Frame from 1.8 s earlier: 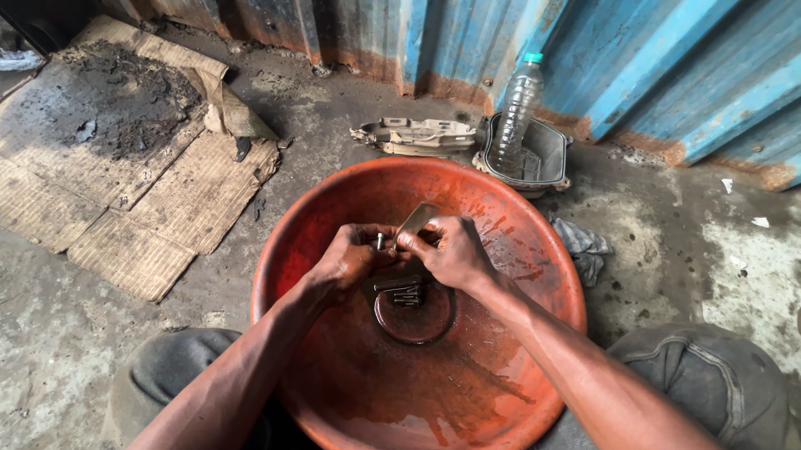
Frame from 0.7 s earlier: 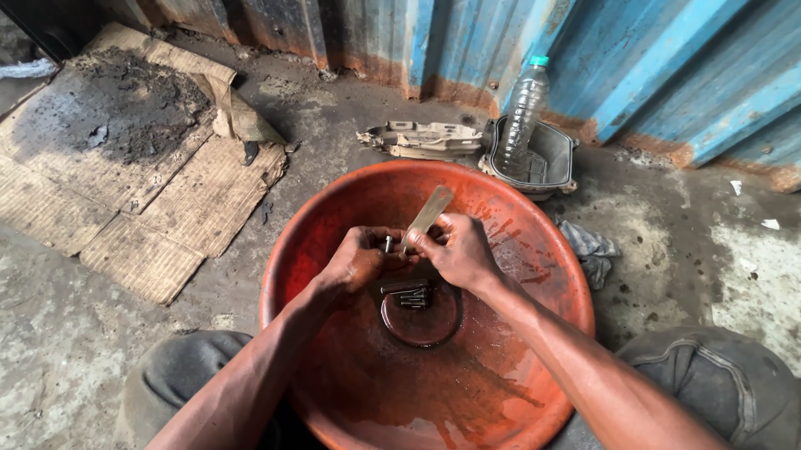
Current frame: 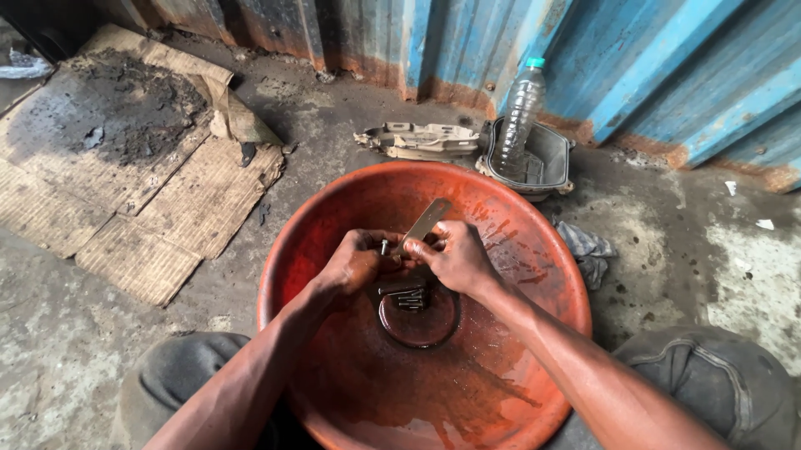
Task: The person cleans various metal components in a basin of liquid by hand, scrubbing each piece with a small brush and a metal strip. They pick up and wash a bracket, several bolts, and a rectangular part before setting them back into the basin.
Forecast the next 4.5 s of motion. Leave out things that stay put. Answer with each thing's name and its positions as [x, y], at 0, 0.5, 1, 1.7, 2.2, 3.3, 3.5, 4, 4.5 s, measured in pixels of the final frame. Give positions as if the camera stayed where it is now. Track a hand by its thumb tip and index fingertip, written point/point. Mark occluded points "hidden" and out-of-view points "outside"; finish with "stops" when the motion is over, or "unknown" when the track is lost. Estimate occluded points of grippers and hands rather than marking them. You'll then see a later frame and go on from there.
flat metal strip: [427, 222] [429, 222] [432, 215] [432, 218] [435, 217] [437, 217] [436, 218] [437, 218] [454, 217]
small steel bolt: [384, 247] [387, 251] [400, 256] [397, 259] [397, 258] [392, 255] [392, 255] [395, 257] [388, 252]
left hand: [403, 251]/[413, 246] [404, 262]/[411, 252] [406, 267]/[410, 251] [407, 267]/[408, 259] [405, 266]/[402, 261] [406, 261]/[398, 257] [407, 264]/[401, 258] [408, 266]/[402, 261] [399, 258]/[397, 251]
right hand: [407, 245]/[413, 241] [411, 246]/[417, 247] [418, 240]/[419, 237] [415, 244]/[415, 244] [416, 240]/[417, 240] [416, 238]/[418, 238] [418, 240]/[418, 239] [416, 243]/[416, 240] [436, 239]/[438, 243]

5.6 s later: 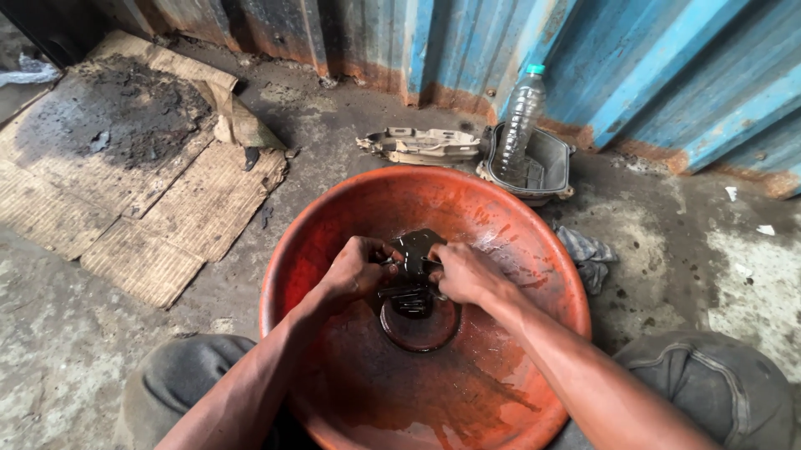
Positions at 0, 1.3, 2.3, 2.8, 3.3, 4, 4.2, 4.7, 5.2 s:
flat metal strip: hidden [426, 288] [426, 288] [426, 288] [426, 288] [419, 273] [433, 251] [430, 226] [425, 222]
small cleaning brush: [432, 260] [439, 248] [408, 253] [418, 253] [445, 245] [453, 239] [453, 239] hidden hidden
small steel bolt: [386, 261] [390, 256] [390, 258] [391, 260] [387, 251] [392, 257] [388, 260] [408, 264] [408, 266]
left hand: [393, 270]/[397, 263] [399, 257]/[403, 258] [391, 269]/[409, 209] [401, 269]/[409, 210] [394, 259]/[404, 231] [397, 258]/[400, 257] [397, 264]/[398, 263] [403, 276]/[406, 265] [405, 272]/[410, 268]
right hand: [442, 276]/[436, 259] [456, 249]/[432, 247] [426, 256]/[407, 253] [443, 244]/[417, 240] [470, 260]/[450, 235] [449, 294]/[445, 280] [453, 270]/[448, 262] [417, 254]/[414, 246] [414, 248]/[412, 244]

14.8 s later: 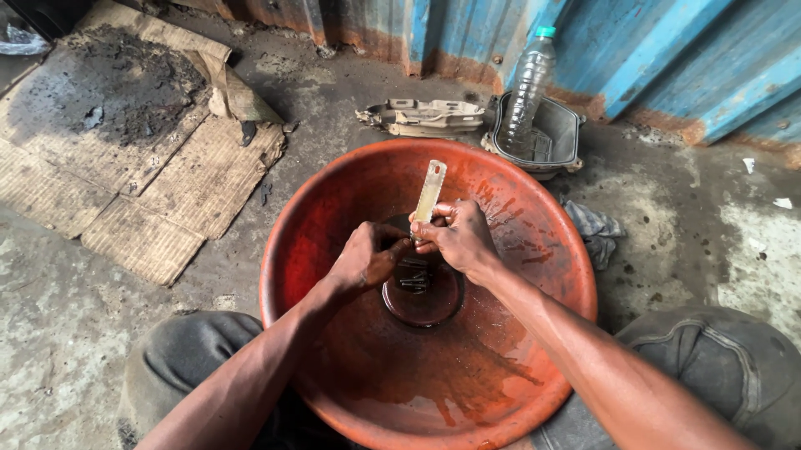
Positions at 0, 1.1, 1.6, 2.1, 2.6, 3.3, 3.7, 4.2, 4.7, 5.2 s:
flat metal strip: [428, 195] [425, 194] [442, 209] [433, 210] [432, 211] [430, 214] [437, 212] [437, 221] [433, 232] [443, 232]
left hand: [408, 244]/[407, 243] [405, 240]/[405, 237] [406, 233]/[412, 238] [406, 237]/[408, 244] [406, 240]/[408, 248] [405, 242]/[415, 253] [403, 239]/[410, 252] [403, 241]/[409, 253] [410, 244]/[415, 254] [404, 249]/[406, 259]
right hand: [414, 226]/[413, 219] [413, 225]/[414, 221] [414, 221]/[417, 215] [411, 220]/[410, 214] [413, 224]/[412, 220] [415, 227]/[410, 225] [416, 224]/[413, 219] [414, 232]/[413, 228] [417, 231]/[412, 233] [414, 239]/[410, 235]

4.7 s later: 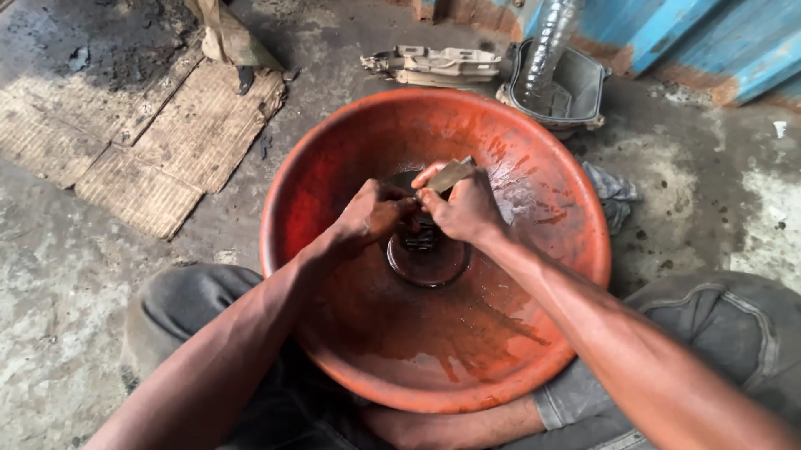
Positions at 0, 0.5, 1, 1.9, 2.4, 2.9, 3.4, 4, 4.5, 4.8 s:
flat metal strip: [444, 179] [457, 179] [455, 178] [461, 198] [451, 207] [442, 216] [432, 225] stops
small cleaning brush: hidden hidden hidden [462, 173] [426, 189] [421, 187] [432, 187] [416, 191] [432, 189] [424, 196]
small steel bolt: [417, 199] [414, 204] [415, 206] [392, 200] hidden hidden hidden hidden hidden hidden
left hand: [416, 202]/[420, 213] [409, 208]/[411, 218] [412, 209]/[410, 219] [395, 198]/[396, 207] [402, 213]/[398, 208] [388, 225]/[399, 210] [394, 210]/[399, 200] [388, 202]/[394, 196] [391, 210]/[401, 200] [386, 213]/[400, 200]
right hand: [424, 190]/[418, 191] [420, 198]/[416, 193] [419, 198]/[417, 192] [440, 223]/[441, 214] [427, 200]/[433, 174] [408, 191]/[432, 165] [421, 191]/[442, 170] [416, 200]/[422, 178] [427, 197]/[432, 177] [415, 206]/[419, 179]

